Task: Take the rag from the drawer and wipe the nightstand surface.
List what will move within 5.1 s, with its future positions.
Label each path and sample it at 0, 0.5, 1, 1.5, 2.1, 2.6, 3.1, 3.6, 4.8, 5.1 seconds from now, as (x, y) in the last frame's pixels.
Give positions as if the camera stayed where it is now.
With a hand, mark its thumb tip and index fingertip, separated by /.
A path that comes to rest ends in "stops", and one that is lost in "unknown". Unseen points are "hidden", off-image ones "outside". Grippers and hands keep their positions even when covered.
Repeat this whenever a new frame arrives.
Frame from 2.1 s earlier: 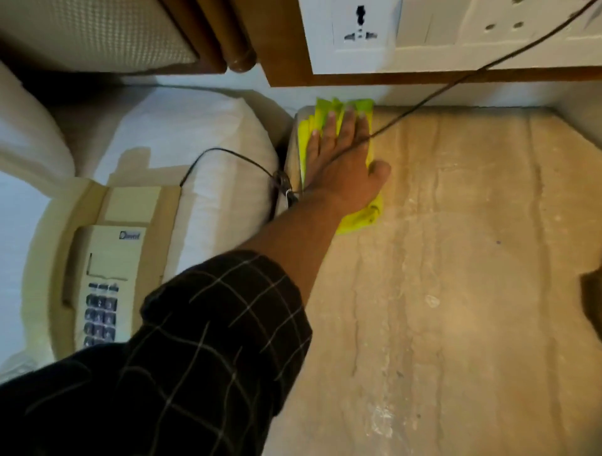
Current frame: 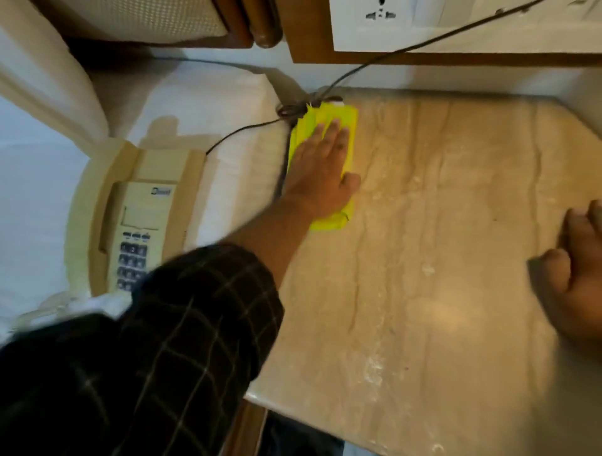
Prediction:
yellow rag: hidden (309, 239) (333, 153) (331, 154) (305, 269) (415, 223) (419, 418) (437, 395) outside (484, 435)

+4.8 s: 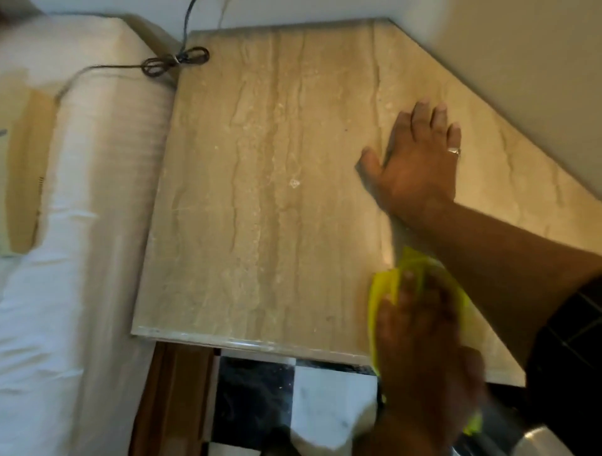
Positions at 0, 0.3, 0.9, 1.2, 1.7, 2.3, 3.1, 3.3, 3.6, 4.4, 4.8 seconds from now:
yellow rag: (421, 334) (348, 312) (325, 305) (195, 268) (188, 227) (205, 148) (195, 179) (195, 135) (184, 211) (280, 297) (283, 300)
left hand: (451, 323)/(437, 291) (377, 322)/(363, 271) (337, 306)/(327, 247) (203, 245)/(188, 206) (196, 208)/(177, 170) (214, 130)/(208, 95) (201, 161)/(203, 127) (192, 107)/(186, 73) (183, 195)/(178, 156) (295, 281)/(265, 242) (247, 264)/(232, 228)
right hand: (372, 148)/(414, 110) (373, 148)/(413, 110) (365, 150)/(407, 115) (367, 150)/(413, 113) (313, 182)/(354, 140) (262, 197)/(292, 150) (265, 197)/(296, 153) (264, 196)/(296, 153) (264, 199)/(296, 151) (281, 183)/(296, 158) (281, 354)/(316, 332)

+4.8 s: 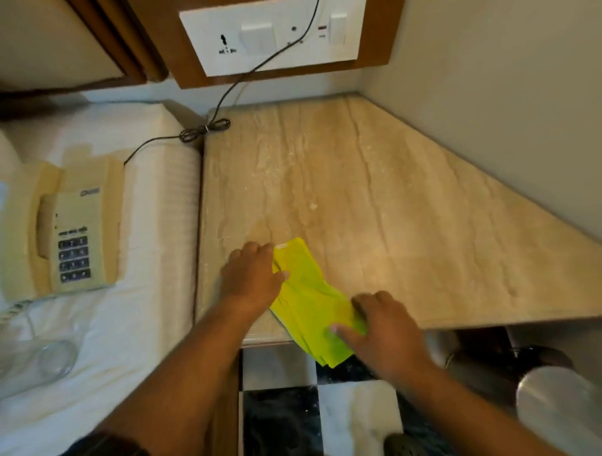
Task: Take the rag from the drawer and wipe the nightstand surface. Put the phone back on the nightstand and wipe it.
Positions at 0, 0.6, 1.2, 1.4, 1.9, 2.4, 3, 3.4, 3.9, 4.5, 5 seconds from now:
yellow rag: (313, 303) (342, 259) (424, 252) (426, 251) (449, 247) (437, 252) (437, 252) (437, 252) (437, 252) (436, 242) (323, 181)
beige corded telephone: (61, 226) (61, 226) (61, 226) (61, 226) (61, 226) (70, 229) (126, 210) (268, 205) (276, 204) (273, 180) (277, 181)
left hand: (288, 271)/(270, 247) (302, 262)/(298, 256) (393, 239)/(393, 235) (401, 229)/(404, 245) (324, 246)/(310, 247) (32, 171)/(3, 163) (76, 173)/(70, 184) (242, 170)/(223, 186) (262, 172)/(232, 179) (265, 148)/(236, 156) (252, 142)/(237, 148)
right hand: (332, 328)/(352, 312) (395, 226)/(393, 209) (495, 229)/(504, 215) (501, 211)/(508, 194) (414, 247)/(422, 239) (108, 201)/(140, 187) (145, 197)/(140, 206) (291, 178)/(289, 190) (334, 184)/(360, 174) (422, 216)/(460, 213) (323, 161)/(334, 146)

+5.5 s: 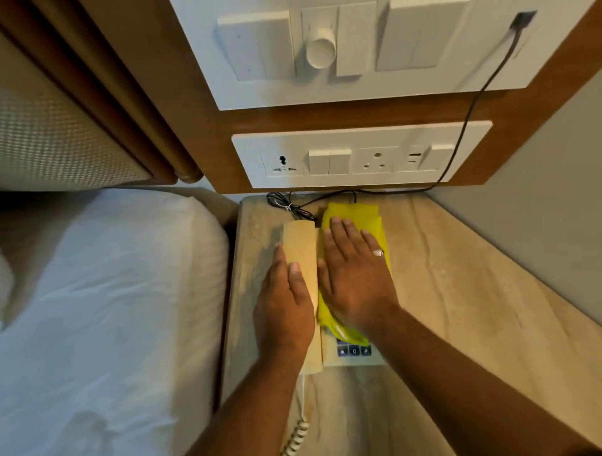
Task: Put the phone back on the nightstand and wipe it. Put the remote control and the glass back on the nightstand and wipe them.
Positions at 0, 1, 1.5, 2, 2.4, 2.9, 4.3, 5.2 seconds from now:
yellow rag: (354, 271) (360, 332) (367, 311) (374, 321) (439, 342) (560, 401) hidden outside
black remote control: hidden hidden hidden hidden hidden hidden outside (383, 444)
clear drinking glass: hidden hidden hidden hidden hidden hidden outside (496, 392)
left hand: (295, 264)/(277, 240) (296, 266)/(278, 242) (302, 266)/(286, 242) (344, 350)/(334, 337) (404, 371)/(396, 375) (533, 448)/(521, 436) outside outside/(365, 451)
right hand: (321, 258)/(327, 228) (327, 352)/(333, 308) (332, 315)/(339, 277) (374, 295)/(381, 311) (444, 325)/(450, 317) (558, 390)/(583, 365) outside (458, 409)/(520, 364)

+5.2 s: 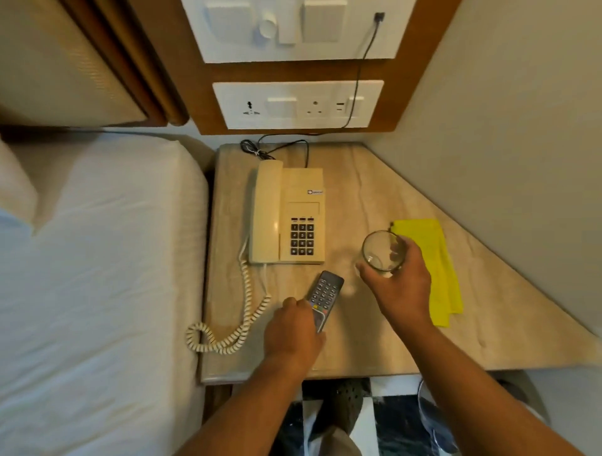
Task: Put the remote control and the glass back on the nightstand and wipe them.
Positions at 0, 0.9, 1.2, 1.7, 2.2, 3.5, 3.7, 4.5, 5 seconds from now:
yellow rag: (431, 268) (426, 261) (388, 322) (333, 321) (363, 323) (316, 312) (342, 313) (314, 313) (351, 310)
black remote control: (320, 303) (328, 299) (324, 301) (298, 330) (296, 308) (316, 309) (306, 309) (315, 307) (296, 310)
left hand: (326, 328)/(307, 305) (313, 332)/(295, 304) (311, 333)/(296, 304) (299, 353)/(289, 322) (324, 346)/(292, 347) (288, 326)/(281, 305) (294, 332)/(280, 300) (287, 329)/(283, 301) (294, 328)/(283, 299)
right hand: (358, 262)/(396, 236) (408, 277)/(416, 266) (385, 309)/(388, 317) (320, 316)/(325, 303) (374, 316)/(380, 307) (295, 315)/(303, 291) (323, 313)/(332, 291) (297, 318)/(297, 295) (339, 307)/(345, 289)

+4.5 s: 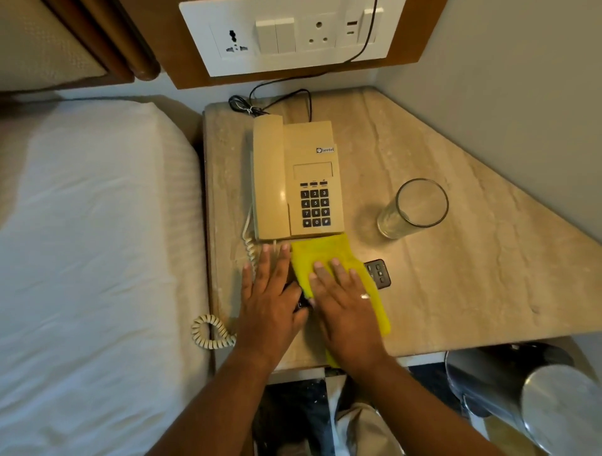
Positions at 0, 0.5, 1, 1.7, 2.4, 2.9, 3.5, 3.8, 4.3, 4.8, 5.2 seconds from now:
yellow rag: (339, 291) (381, 284) (446, 283) (431, 194) (428, 214) (444, 210) (423, 199) (421, 222) (469, 208) (454, 215) (465, 218)
black remote control: (340, 285) (318, 290) (407, 270) stops
clear drinking glass: (413, 209) (413, 209) (439, 205) (405, 217) (427, 196) (402, 211) (378, 220) (386, 229) (384, 181) (391, 174) (400, 171)
left hand: (307, 311)/(299, 281) (315, 310)/(299, 278) (470, 223)/(454, 138) (411, 185)/(407, 183) (446, 216)/(413, 175) (415, 203)/(397, 210) (396, 204)/(388, 215) (403, 213)/(386, 231) (425, 175)/(378, 169) (427, 183)/(384, 159) (450, 187)/(375, 139)
right hand: (318, 299)/(316, 272) (366, 281)/(372, 261) (483, 276)/(462, 279) (441, 151)/(429, 171) (492, 171)/(418, 183) (463, 165)/(455, 174) (417, 198)/(412, 164) (437, 195)/(422, 178) (465, 207)/(466, 190) (421, 234)/(433, 207) (424, 241)/(444, 208)

